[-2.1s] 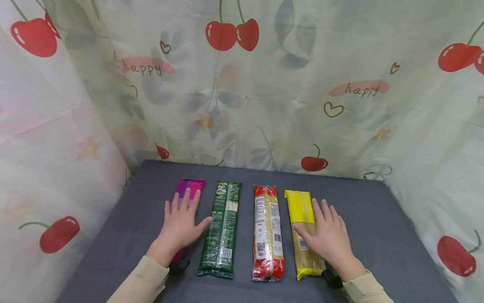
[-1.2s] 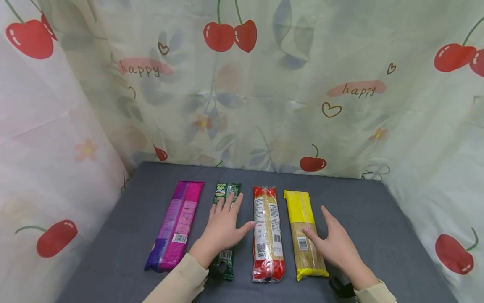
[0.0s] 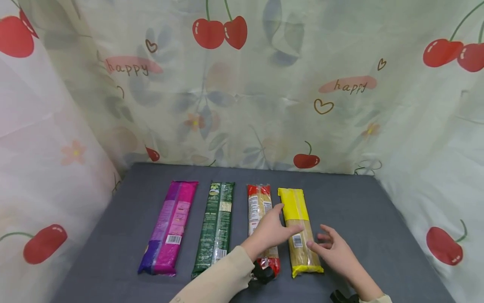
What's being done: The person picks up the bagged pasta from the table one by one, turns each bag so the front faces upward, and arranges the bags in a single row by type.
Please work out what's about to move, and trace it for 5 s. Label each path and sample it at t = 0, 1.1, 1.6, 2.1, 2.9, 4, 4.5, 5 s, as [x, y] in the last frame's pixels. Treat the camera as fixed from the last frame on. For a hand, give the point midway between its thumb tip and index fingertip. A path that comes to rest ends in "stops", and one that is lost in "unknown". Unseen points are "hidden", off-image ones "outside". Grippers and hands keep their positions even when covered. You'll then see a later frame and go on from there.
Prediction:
yellow pasta bag: [299, 230] [299, 230] [300, 231] [299, 228] [293, 215] [291, 210] [297, 221] [301, 220]
left hand: [290, 211] [294, 221] [294, 219] [293, 219] [286, 196] [284, 193] [290, 203] [294, 214]
right hand: [311, 229] [306, 239] [303, 237] [304, 233] [299, 227] [303, 224] [298, 230] [304, 227]

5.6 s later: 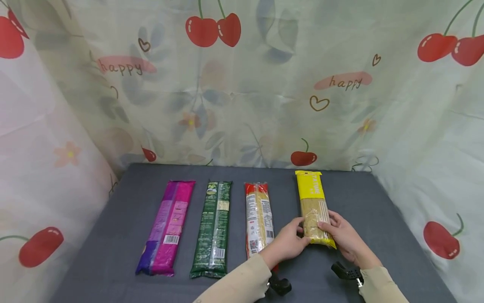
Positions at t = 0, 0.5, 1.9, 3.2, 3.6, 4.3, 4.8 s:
left hand: [306, 224] [314, 230] [256, 205] [253, 196] [253, 198] stops
right hand: [318, 212] [321, 208] [291, 211] [267, 239] stops

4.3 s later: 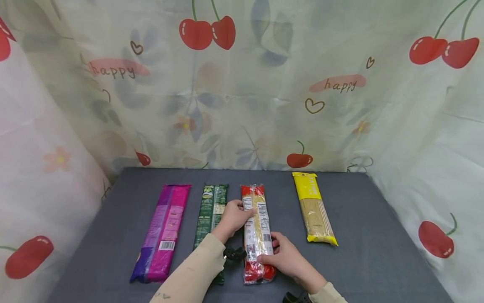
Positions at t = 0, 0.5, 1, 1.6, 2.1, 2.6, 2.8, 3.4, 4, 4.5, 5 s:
red pasta bag: [257, 233] [257, 232] [257, 227] [259, 220] [259, 208] [256, 207] [256, 208] [253, 210] [255, 215] [258, 219] [266, 217]
left hand: [251, 205] [252, 202] [253, 196] [249, 191] [252, 190] [247, 194] [245, 194] [241, 192] [245, 193] [248, 196] [254, 200]
right hand: [261, 241] [260, 241] [260, 236] [264, 224] [267, 218] [264, 221] [262, 223] [261, 222] [268, 221] [268, 223] [272, 217]

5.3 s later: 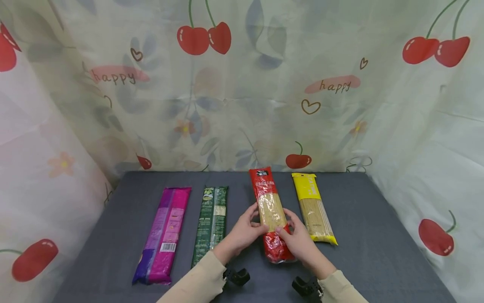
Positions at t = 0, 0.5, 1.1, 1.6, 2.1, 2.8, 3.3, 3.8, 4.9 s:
red pasta bag: [271, 214] [279, 209] stops
left hand: [264, 211] [273, 214] [273, 223] [273, 226] [258, 219] [220, 203] [211, 198] stops
right hand: [277, 215] [285, 209] [284, 211] [284, 212] [278, 208] [257, 212] [237, 224] [222, 236] [221, 237]

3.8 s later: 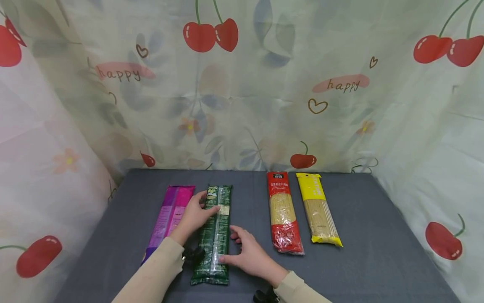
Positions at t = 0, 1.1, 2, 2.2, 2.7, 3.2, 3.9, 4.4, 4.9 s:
green pasta bag: [214, 234] [214, 234] [214, 233] [215, 232] [222, 223] [226, 222] [229, 217] [230, 207] [234, 196]
left hand: [214, 197] [214, 200] [215, 198] [215, 197] [218, 189] [219, 188] [219, 186] [220, 187] [223, 181]
right hand: [226, 236] [224, 237] [224, 238] [225, 237] [232, 226] [232, 229] [237, 222] [238, 215] [242, 212]

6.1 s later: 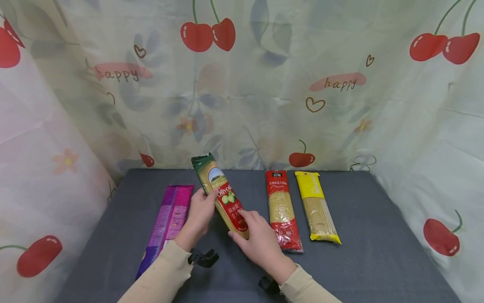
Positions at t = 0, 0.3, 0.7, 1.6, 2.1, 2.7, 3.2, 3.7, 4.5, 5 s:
green pasta bag: [228, 203] [226, 206] [226, 211] [235, 212] [241, 214] stops
left hand: [218, 185] [216, 184] [216, 184] [232, 194] [236, 202] [237, 202] [234, 207] [233, 217] [233, 216] [222, 216]
right hand: [234, 220] [235, 220] [238, 222] [242, 224] [246, 223] [247, 221] [245, 223] [245, 225] [245, 225] [240, 219]

